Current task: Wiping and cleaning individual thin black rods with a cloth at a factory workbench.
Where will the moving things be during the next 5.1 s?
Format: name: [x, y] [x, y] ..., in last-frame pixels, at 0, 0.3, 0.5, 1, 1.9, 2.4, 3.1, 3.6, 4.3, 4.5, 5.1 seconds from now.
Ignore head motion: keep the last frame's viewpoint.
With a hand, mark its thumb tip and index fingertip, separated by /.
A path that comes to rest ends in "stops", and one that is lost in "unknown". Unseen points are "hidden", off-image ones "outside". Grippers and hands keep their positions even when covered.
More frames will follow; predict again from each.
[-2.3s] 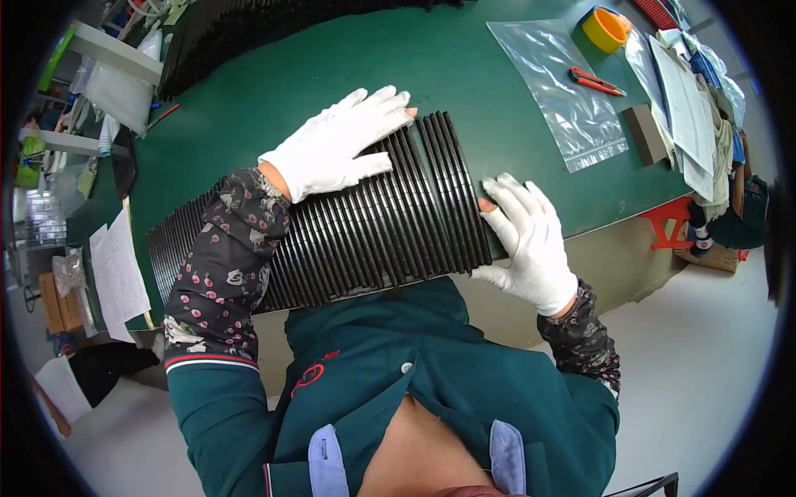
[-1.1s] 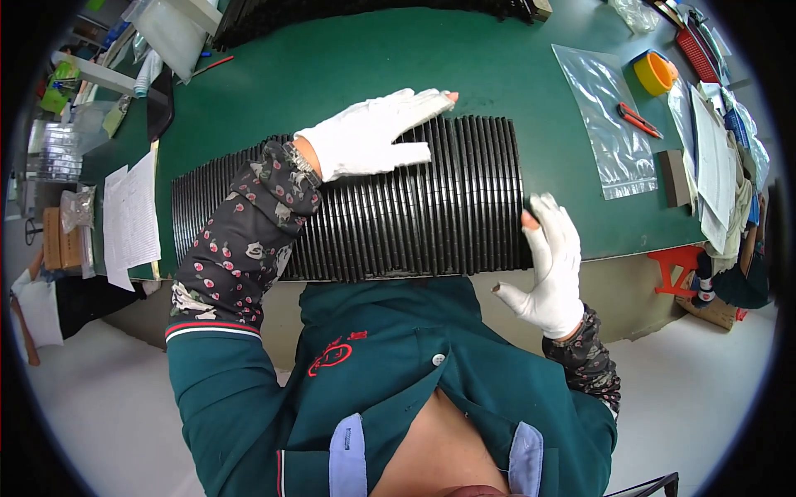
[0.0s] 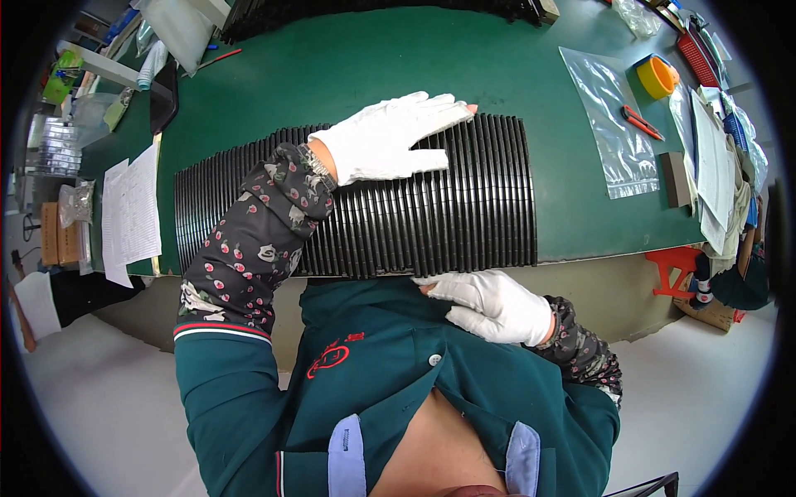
row of thin black rods: [352, 214] [348, 211] [345, 210] [349, 196] [344, 177] [369, 174] [375, 173] stops
left hand: [439, 162]/[462, 108] [423, 138]/[447, 85] [405, 148]/[427, 94] [388, 138]/[419, 82] [432, 309]/[483, 251] [452, 307]/[505, 250] [461, 306]/[513, 251] [462, 308]/[515, 254] [455, 310]/[507, 256] [463, 309]/[516, 255] [457, 289]/[510, 228]
right hand: [453, 318]/[432, 292] [453, 324]/[424, 298] [442, 318]/[412, 290] [440, 307]/[407, 276] [489, 276]/[506, 212] [506, 273]/[524, 210] [516, 270]/[536, 211] [512, 271]/[534, 212] [515, 272]/[535, 214] stops

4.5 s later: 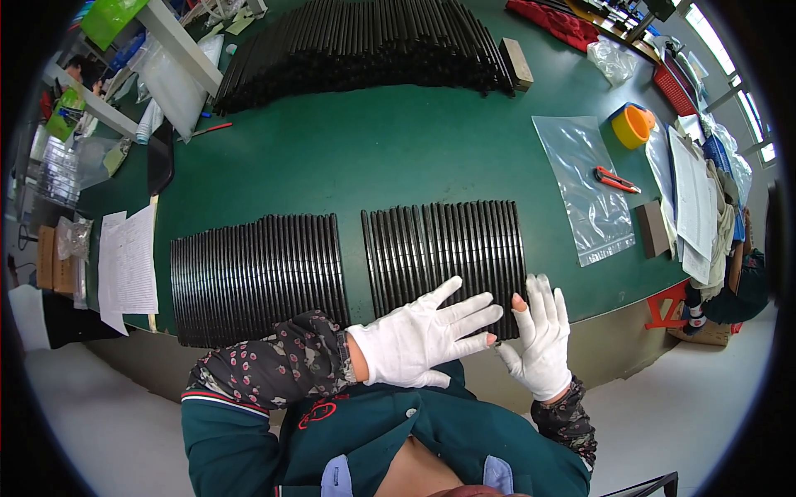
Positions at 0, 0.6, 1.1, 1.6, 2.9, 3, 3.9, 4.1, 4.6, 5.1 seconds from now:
row of thin black rods: [367, 268] [367, 268] [339, 273] [336, 274] [336, 276] [333, 278] [334, 289] [331, 289] [314, 294] [336, 278]
left hand: [447, 384]/[495, 336] [440, 368]/[487, 313] [424, 371]/[464, 316] [408, 375]/[451, 318] [393, 388]/[399, 307] [392, 387]/[399, 309] [383, 389]/[408, 344] [384, 382]/[408, 342] [390, 384]/[412, 342] [230, 313]/[211, 274]
right hand: [502, 344]/[518, 293] [502, 347]/[517, 297] [504, 347]/[519, 294] [488, 339]/[513, 275] [483, 352]/[493, 289] unknown

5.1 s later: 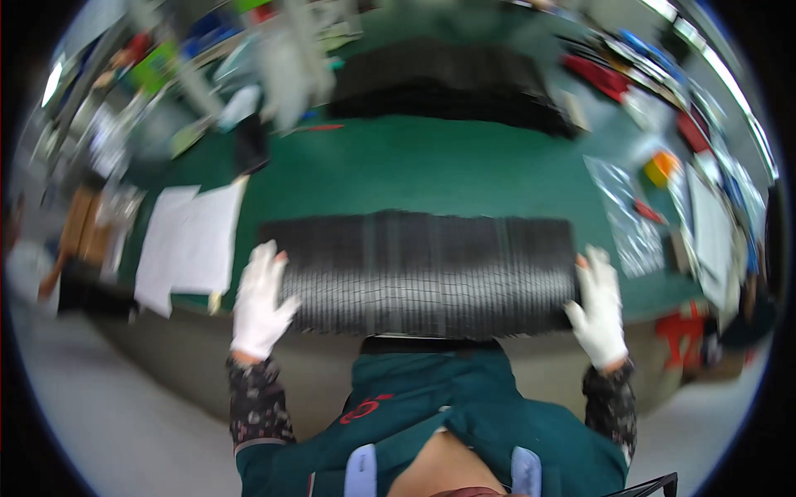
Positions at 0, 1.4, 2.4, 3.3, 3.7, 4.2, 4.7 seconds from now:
white glove used as a cloth: hidden hidden [686, 247] [541, 224] [493, 166] [501, 197] [494, 197]
left hand: [290, 301]/[280, 258] [211, 261]/[225, 238] [197, 255]/[206, 240] [538, 191]/[528, 183] [475, 156]/[482, 160] [435, 141]/[462, 134] [430, 169]/[472, 159]
right hand: [566, 309]/[579, 263] [624, 279]/[630, 264] [687, 247]/[696, 240] [571, 163]/[556, 155] [515, 156]/[504, 153] [543, 156]/[513, 152] [585, 239]/[497, 128]

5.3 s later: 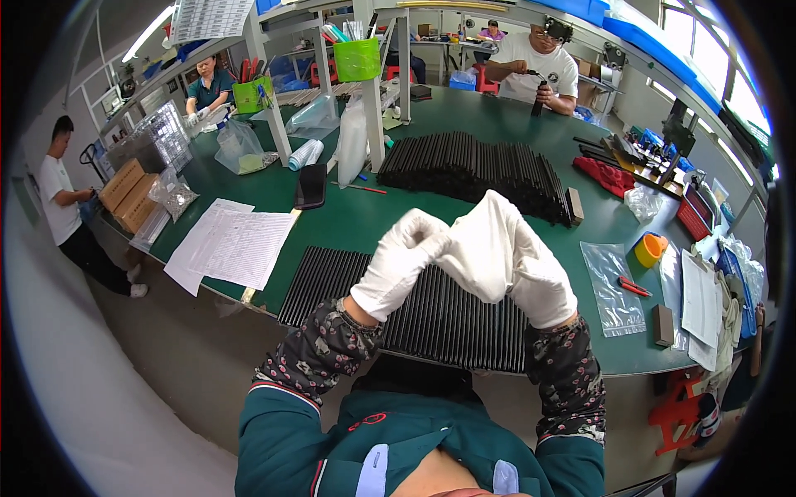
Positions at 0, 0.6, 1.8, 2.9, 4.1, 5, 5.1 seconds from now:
row of thin black rods: [423, 317] [423, 317] [423, 317] [423, 317] [406, 324] [399, 328] [393, 327]
white glove used as a cloth: [481, 246] [461, 250] [429, 274] [446, 314] [317, 260] [300, 316] [313, 275]
left hand: [444, 240]/[442, 233] [411, 217]/[410, 216] [418, 270]/[404, 240] [360, 347]/[351, 324] [330, 341]/[320, 331] stops
right hand: [523, 265]/[486, 202] [498, 246]/[474, 228] [482, 265]/[491, 238] [450, 325]/[439, 310] [322, 277]/[317, 275] [320, 301]/[313, 305] [329, 281]/[324, 283]

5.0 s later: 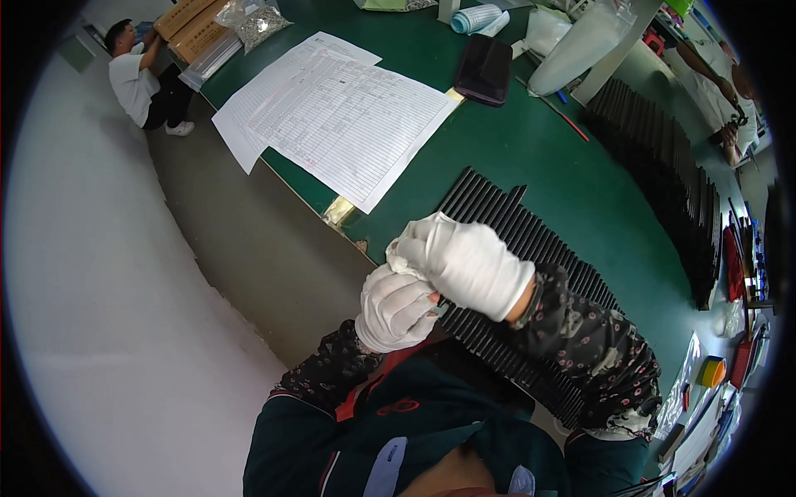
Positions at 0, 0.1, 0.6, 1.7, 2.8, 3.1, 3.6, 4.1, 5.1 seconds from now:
row of thin black rods: [516, 311] [511, 307] [518, 299] [527, 298] [522, 297] [526, 302] [538, 313] [533, 317] [557, 328]
white glove used as a cloth: [407, 248] [445, 194] [505, 182] [544, 128] [495, 172] [516, 167] [436, 300] [445, 253] [544, 240]
left hand: [435, 306]/[434, 295] [434, 307]/[432, 295] [431, 326]/[433, 293] [434, 323]/[451, 302] [441, 310]/[425, 259] [425, 248]/[434, 215] [484, 223]/[511, 197] [311, 328]/[308, 262] [451, 285]/[432, 220]
right hand: [443, 239]/[432, 241] [464, 213]/[457, 213] [505, 188]/[500, 177] [546, 142]/[540, 127] [507, 182]/[496, 173] [520, 171]/[521, 148] [452, 293]/[445, 286] [454, 265]/[449, 254] [552, 205]/[551, 188]

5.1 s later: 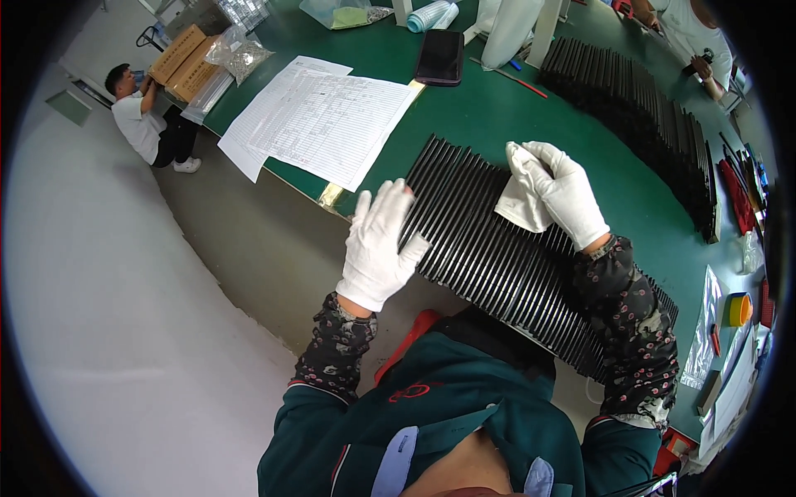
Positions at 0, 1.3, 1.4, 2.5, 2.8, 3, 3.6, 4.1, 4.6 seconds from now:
row of thin black rods: [535, 261] [559, 281] [550, 280] [544, 287] [540, 286] [545, 285] [539, 283] [536, 282] [534, 277]
white glove used as a cloth: [522, 196] [691, 292] [695, 316] [604, 324] [596, 339] [642, 258] [616, 254] [649, 204] [612, 247]
left hand: [437, 246]/[411, 192] [555, 407]/[602, 382] [570, 421]/[613, 403] [580, 425]/[618, 398] [575, 426]/[616, 399] [578, 420]/[622, 397] [577, 422]/[623, 399] [579, 424]/[623, 398] [585, 421]/[626, 395]
right hand: [520, 161]/[520, 148] [709, 277]/[713, 257] [711, 302]/[718, 285] [607, 323]/[611, 308] [607, 326]/[606, 323] [630, 267]/[634, 258] [610, 264]/[617, 267] [645, 204]/[645, 191] [610, 257]/[602, 242]

